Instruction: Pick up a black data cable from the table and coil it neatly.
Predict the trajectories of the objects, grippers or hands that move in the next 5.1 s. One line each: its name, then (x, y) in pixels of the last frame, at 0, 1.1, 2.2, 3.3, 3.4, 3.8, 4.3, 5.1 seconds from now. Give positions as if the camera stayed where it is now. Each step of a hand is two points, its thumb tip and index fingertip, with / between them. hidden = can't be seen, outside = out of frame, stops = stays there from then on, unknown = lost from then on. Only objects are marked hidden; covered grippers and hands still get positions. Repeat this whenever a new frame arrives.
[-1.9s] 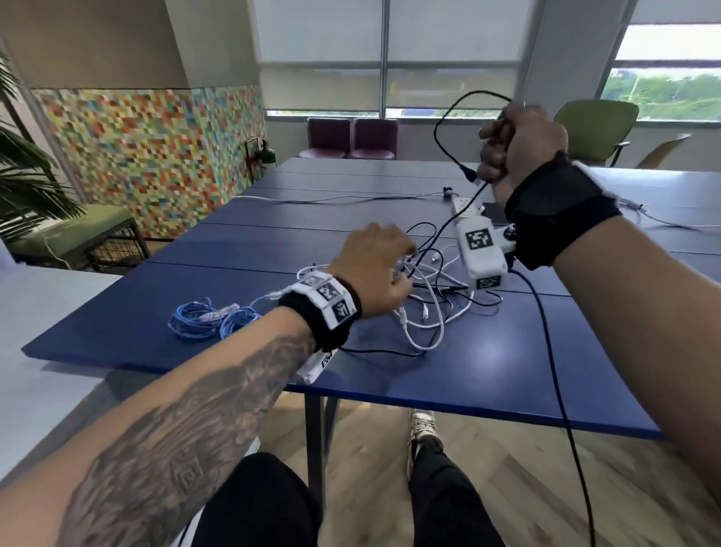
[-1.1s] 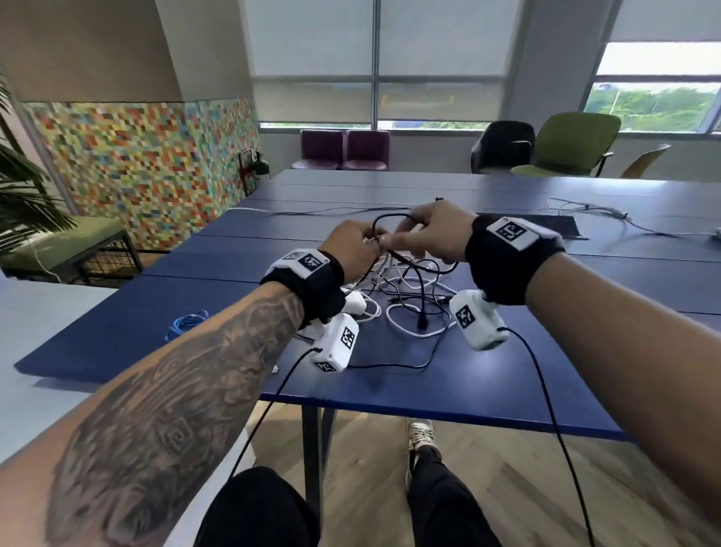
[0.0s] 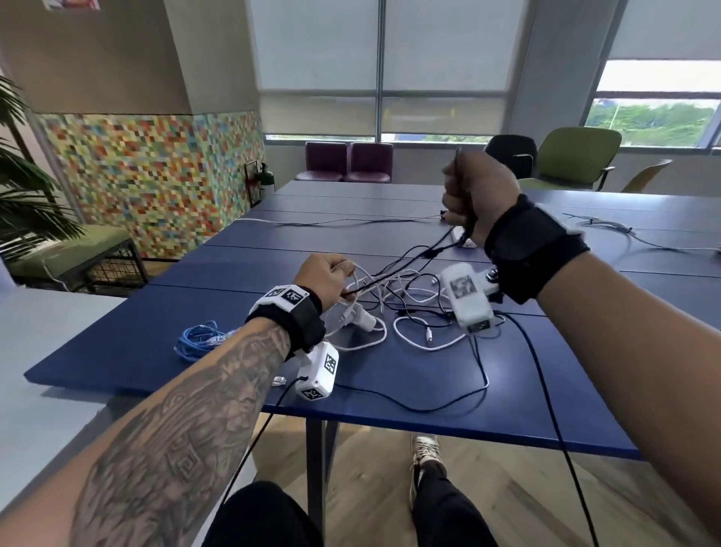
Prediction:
black USB cable: (434, 248) (378, 364) (407, 302) (404, 283) (417, 252) (445, 235) (407, 286) (469, 153)
white charger with tangled cable: (381, 305) (379, 285) (383, 299) (379, 297) (381, 296) (382, 296) (376, 293) (394, 302)
left hand: (351, 263)/(358, 274) (346, 239)/(358, 244) (363, 265)/(368, 272) (347, 276)/(356, 286) (344, 281)/(354, 293) (342, 295)/(348, 307) (343, 297)/(347, 301) (379, 295)/(341, 274)
right hand: (445, 166)/(452, 171) (346, 336)/(346, 331) (382, 272)/(405, 273) (389, 251)/(396, 267) (403, 206)/(407, 228) (445, 190)/(444, 197) (385, 253)/(389, 268) (500, 100)/(481, 110)

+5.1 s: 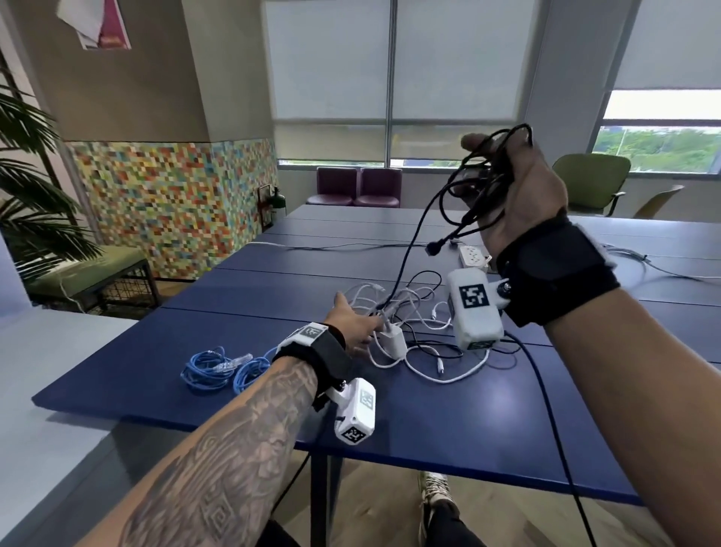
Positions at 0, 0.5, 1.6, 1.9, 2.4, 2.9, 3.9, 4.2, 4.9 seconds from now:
black USB cable: (479, 186) (472, 208) (396, 323) (363, 419) outside (278, 489) outside outside outside
white charger with tangled cable: (403, 330) (399, 332) (368, 356) stops
left hand: (388, 324)/(350, 301) (395, 355)/(354, 277) (366, 355)/(385, 393) (313, 413)/(322, 416) (240, 460)/(251, 480) (267, 502)/(248, 536) (245, 546)/(258, 539) (264, 545)/outside (223, 516)/(237, 510)
right hand: (509, 136)/(491, 145) (504, 161)/(496, 170) (414, 269)/(406, 286) (348, 351)/(350, 366) outside/(279, 530) (290, 481)/(288, 488) outside (289, 509)/(285, 514) outside

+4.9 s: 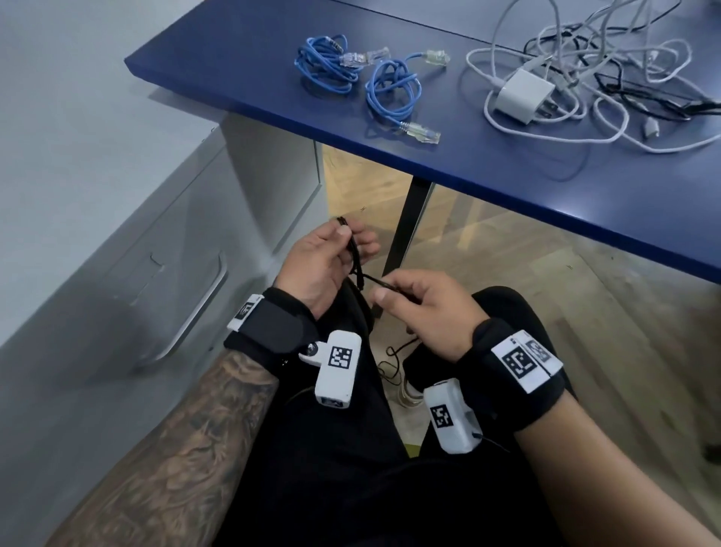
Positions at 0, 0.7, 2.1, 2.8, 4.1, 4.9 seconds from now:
black USB cable: (358, 268) (371, 266) (350, 262) (369, 261) (359, 249) (382, 259)
left hand: (346, 231)/(362, 229) (359, 228)/(373, 226) (343, 232)/(357, 232) (354, 227)/(373, 224) (340, 222)/(361, 216) (368, 238)/(394, 251)
right hand: (375, 291)/(374, 307) (375, 283)/(365, 296) (365, 297)/(373, 314) (378, 290)/(368, 302) (371, 294)/(362, 307) (407, 253)/(392, 252)

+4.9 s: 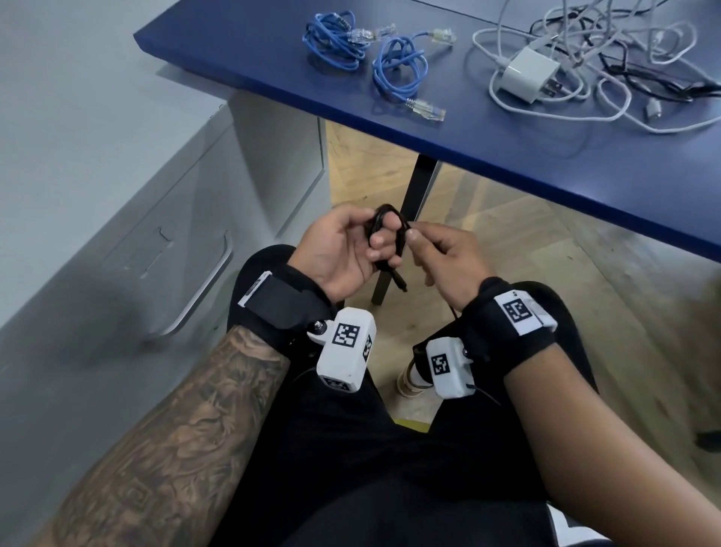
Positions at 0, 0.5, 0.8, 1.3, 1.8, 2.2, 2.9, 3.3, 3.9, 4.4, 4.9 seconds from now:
black USB cable: (386, 235) (347, 229) (391, 258) (395, 255) (383, 245) (388, 250) (395, 237) (396, 243) (392, 251) (384, 256) (394, 254)
left hand: (373, 213)/(399, 225) (344, 206)/(361, 211) (396, 223)/(396, 253) (395, 222)/(399, 251) (379, 210)/(380, 233) (386, 218)/(391, 243) (390, 211)/(403, 225) (391, 206)/(406, 223) (401, 232)/(397, 245) (409, 234)/(395, 254) (408, 234)/(397, 247)
right hand: (410, 231)/(395, 229) (379, 261)/(377, 274) (410, 227)/(396, 232) (407, 252)/(419, 261) (413, 246)/(406, 243) (411, 245)/(414, 235) (386, 257)/(406, 202) (387, 237)/(402, 218) (421, 218)/(416, 219) (407, 223)/(403, 218) (419, 214)/(404, 222)

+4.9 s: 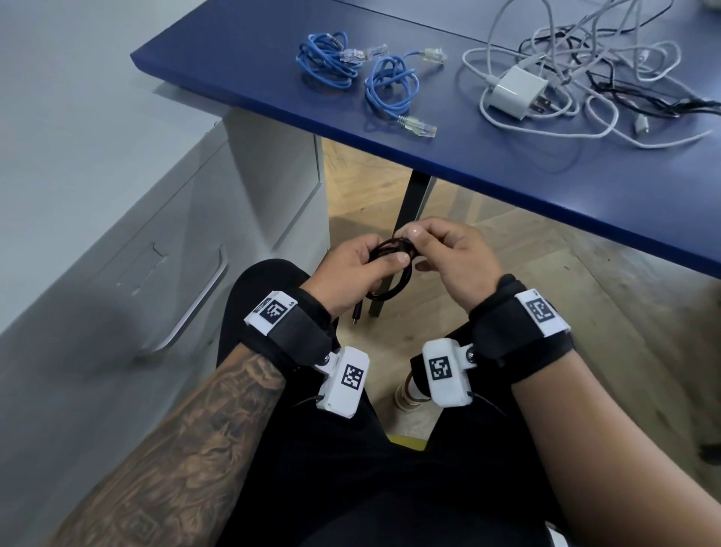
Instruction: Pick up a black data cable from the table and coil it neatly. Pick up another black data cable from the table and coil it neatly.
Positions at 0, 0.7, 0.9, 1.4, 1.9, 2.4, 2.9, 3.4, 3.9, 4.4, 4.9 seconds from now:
black USB cable: (388, 268) (394, 196) (356, 129) (279, 69) stops
black data cable: (636, 97) (636, 97) (636, 97) (636, 97) (636, 97) (636, 97) (637, 89) outside outside outside outside
white charger with tangled cable: (566, 81) (566, 81) (566, 81) (566, 81) (566, 81) (566, 81) (610, 94) (625, 89) (644, 71) (623, 79) (628, 80)
left hand: (402, 249)/(390, 261) (379, 172)/(398, 189) (325, 108)/(346, 117) (260, 42)/(254, 61) outside/(254, 8) outside (643, 53)/(644, 54) (717, 2)/outside outside outside outside
right hand: (412, 229)/(397, 237) (498, 91)/(475, 89) (434, 100)/(430, 88) (392, 133)/(395, 109) (417, 110)/(420, 90) (681, 22)/(675, 26) (651, 112)/(652, 111) outside outside outside outside

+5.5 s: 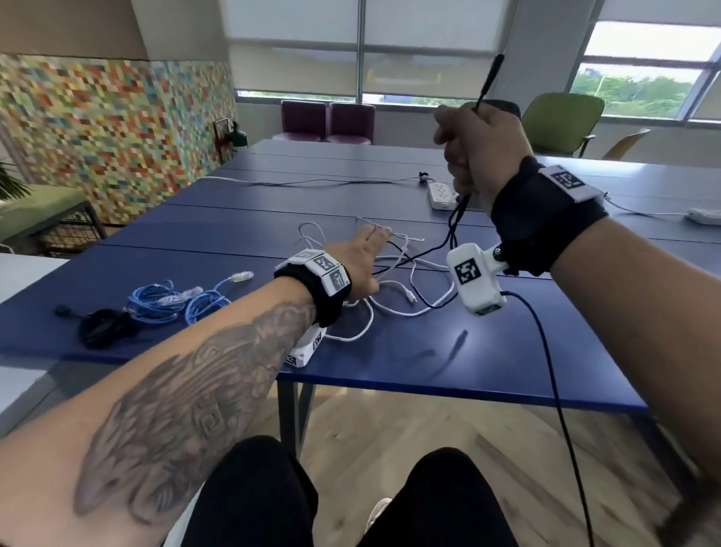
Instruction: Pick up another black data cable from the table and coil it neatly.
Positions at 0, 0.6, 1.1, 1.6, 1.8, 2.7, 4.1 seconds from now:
black data cable: (454, 220) (423, 290) (444, 277) (462, 253) (450, 262) (200, 379) (208, 442)
left hand: (378, 285)/(388, 228) (377, 255)/(373, 258) (365, 255)/(361, 258) (401, 208)/(404, 230) (368, 207)/(380, 228) (161, 430)/(168, 449) (206, 461)/(223, 489)
right hand: (440, 111)/(445, 138) (401, 283)/(423, 281) (431, 265)/(455, 265) (443, 176)/(463, 187) (434, 184)/(448, 198) (262, 339)/(256, 358) (231, 377)/(242, 392)

